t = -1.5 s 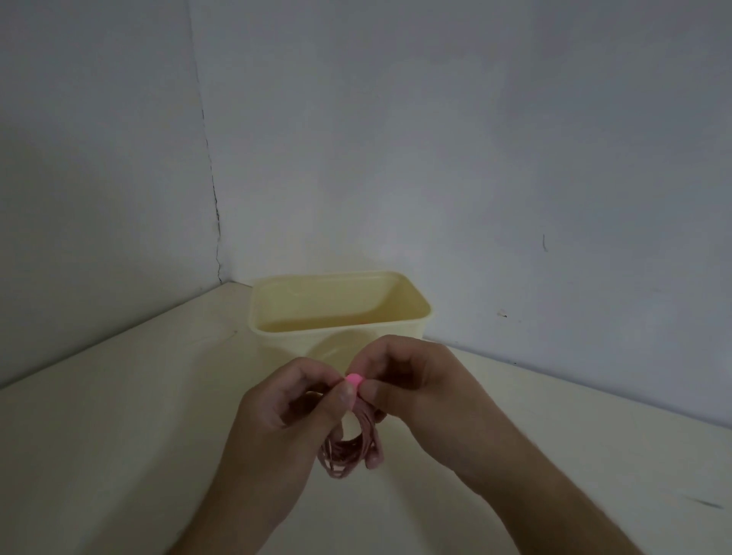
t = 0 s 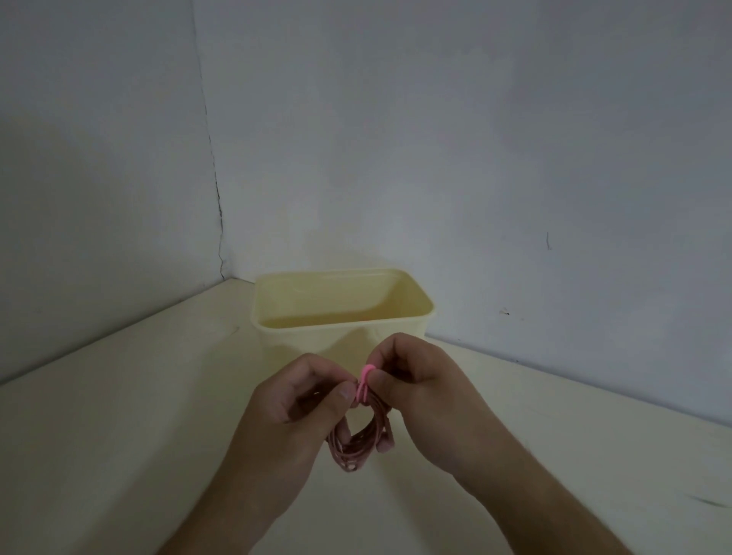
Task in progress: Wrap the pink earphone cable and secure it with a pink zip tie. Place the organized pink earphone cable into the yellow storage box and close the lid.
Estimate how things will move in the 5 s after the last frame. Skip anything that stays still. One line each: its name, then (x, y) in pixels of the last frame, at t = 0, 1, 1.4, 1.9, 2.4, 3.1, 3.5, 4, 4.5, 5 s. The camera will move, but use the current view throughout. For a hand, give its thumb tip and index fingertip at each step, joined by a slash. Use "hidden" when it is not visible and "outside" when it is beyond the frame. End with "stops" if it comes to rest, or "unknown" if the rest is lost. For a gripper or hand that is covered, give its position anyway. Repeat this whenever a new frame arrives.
coiled pink earphone cable with pink tie: (359, 426) (362, 424) (362, 426) (355, 415) (375, 392) (378, 317) (331, 354) hidden hidden hidden
yellow storage box: (343, 324) (343, 324) (343, 324) (343, 324) (343, 324) (360, 336) (365, 343) (365, 360) stops
left hand: (346, 392)/(352, 398) (363, 404)/(361, 385) (364, 411)/(369, 388) (362, 395)/(356, 399) (311, 359)/(291, 308) (313, 381)/(301, 390) (301, 364)/(300, 393) (322, 379)/(311, 322) (567, 455)/(591, 455) (575, 504)/(599, 515)
right hand: (374, 373)/(376, 382) (368, 379)/(366, 383) (374, 383)/(369, 386) (363, 389)/(356, 378) (382, 389)/(391, 390) (386, 317)/(389, 318) (393, 338)/(365, 322) (552, 428)/(519, 388) outside outside

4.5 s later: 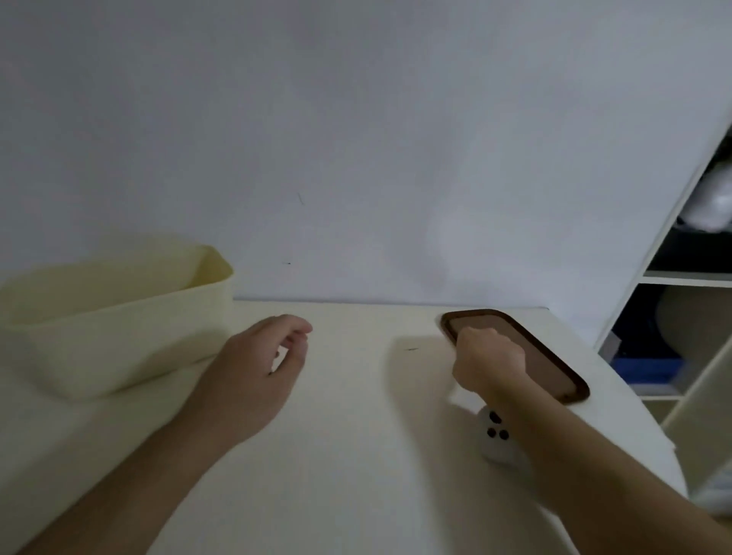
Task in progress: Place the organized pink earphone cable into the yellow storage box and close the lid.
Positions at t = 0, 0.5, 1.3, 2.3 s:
brown rectangular lid: (517, 354) (499, 339) (96, 239) (121, 279)
left hand: (297, 341)/(310, 336) (308, 371)/(319, 371) outside (10, 291)/(19, 262)
right hand: (476, 358)/(470, 353) (456, 335)/(447, 324) (208, 216)/(211, 180) (212, 263)/(195, 239)

